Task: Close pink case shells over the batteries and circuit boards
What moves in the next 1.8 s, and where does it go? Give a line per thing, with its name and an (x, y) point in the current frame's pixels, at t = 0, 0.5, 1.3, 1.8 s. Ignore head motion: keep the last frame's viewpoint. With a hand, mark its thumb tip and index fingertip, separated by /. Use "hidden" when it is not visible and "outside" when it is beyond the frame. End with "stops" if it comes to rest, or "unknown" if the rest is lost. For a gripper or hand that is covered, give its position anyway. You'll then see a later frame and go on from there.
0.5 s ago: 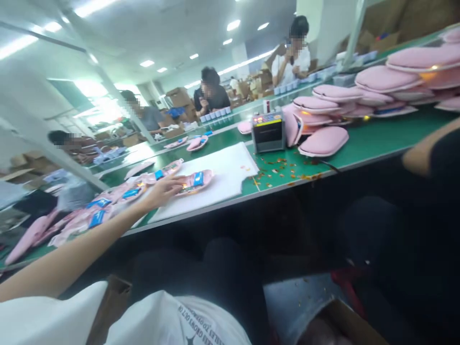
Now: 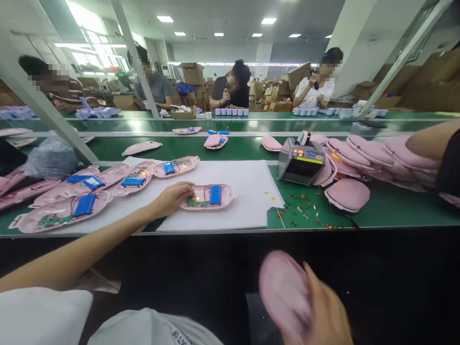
pink case cover shell: (285, 292) (232, 196) (184, 175) (182, 175)
left hand: (191, 193)/(191, 198) (167, 187)/(174, 190) (162, 178)/(166, 178) (162, 178)/(165, 170)
right hand: (264, 259)/(281, 231) (224, 194)/(231, 190) (173, 176)/(194, 162) (177, 177)/(190, 164)

